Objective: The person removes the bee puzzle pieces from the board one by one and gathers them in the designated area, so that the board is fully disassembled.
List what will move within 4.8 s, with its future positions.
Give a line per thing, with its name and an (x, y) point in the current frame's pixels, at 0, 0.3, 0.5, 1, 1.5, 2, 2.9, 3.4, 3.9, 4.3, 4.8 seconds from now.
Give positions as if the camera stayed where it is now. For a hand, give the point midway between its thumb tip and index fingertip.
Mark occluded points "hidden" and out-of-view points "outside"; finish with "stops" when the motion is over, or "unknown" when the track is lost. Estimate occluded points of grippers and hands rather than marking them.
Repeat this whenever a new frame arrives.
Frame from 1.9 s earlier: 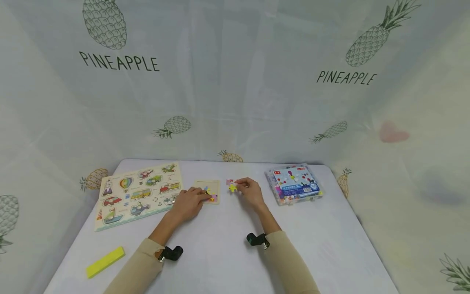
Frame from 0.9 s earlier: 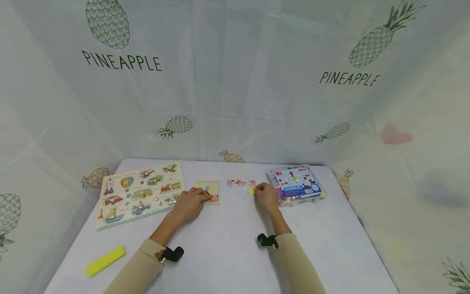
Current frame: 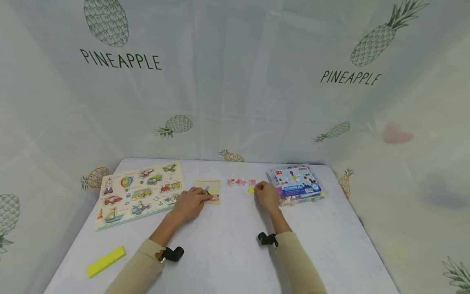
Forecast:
right hand: (257, 190) (257, 190) (257, 190) (257, 189) (244, 185) (214, 192) (212, 192) stops

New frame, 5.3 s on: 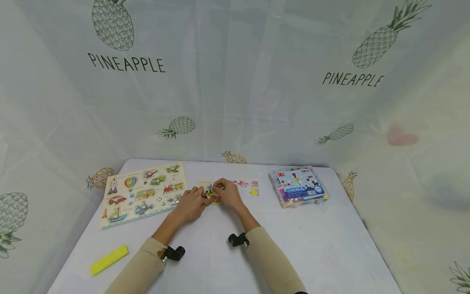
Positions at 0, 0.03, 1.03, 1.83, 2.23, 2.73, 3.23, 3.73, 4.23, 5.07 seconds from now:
blue wing and stripes puzzle piece: (209, 192) (209, 192) (242, 193) stops
right hand: (213, 189) (213, 189) (244, 191) (248, 192) (248, 193) (245, 191) (216, 195) (208, 193) stops

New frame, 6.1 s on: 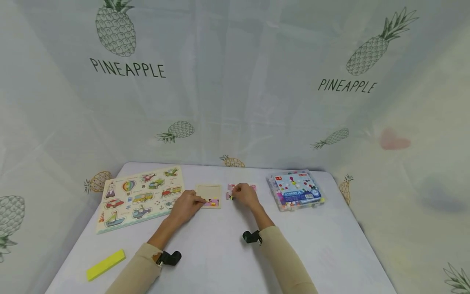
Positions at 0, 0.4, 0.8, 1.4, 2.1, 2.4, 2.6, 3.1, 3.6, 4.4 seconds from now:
pink corner puzzle piece with orange patch: (214, 203) (214, 203) (214, 203) (214, 203) (214, 202) (214, 202) (219, 200) (234, 201) (251, 204) (254, 205)
right hand: (235, 196) (236, 196) (236, 196) (216, 202) (215, 200) (216, 199) (220, 197) (235, 199) (253, 201) (256, 203)

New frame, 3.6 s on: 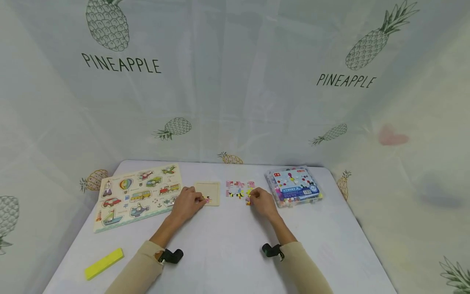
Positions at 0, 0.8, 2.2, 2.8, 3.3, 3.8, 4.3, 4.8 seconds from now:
pink puzzle piece with black bee legs: (208, 200) (208, 200) (208, 200) (204, 200) (204, 200) (206, 200) (233, 200) (240, 201)
right hand: (251, 198) (254, 200) (216, 201) (208, 201) (207, 201) (210, 200) (236, 199) (244, 201)

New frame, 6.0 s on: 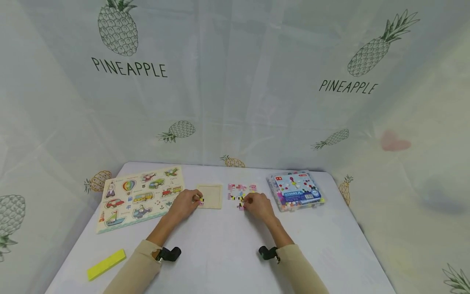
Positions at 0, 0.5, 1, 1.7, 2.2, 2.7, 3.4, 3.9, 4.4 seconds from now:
pink corner puzzle piece with yellow stripe: (201, 203) (201, 203) (201, 203) (201, 203) (200, 202) (199, 202) (202, 200) (218, 202) (230, 205)
right hand: (245, 206) (225, 206) (210, 202) (203, 205) (203, 205) (203, 204) (205, 203) (220, 202) (233, 206)

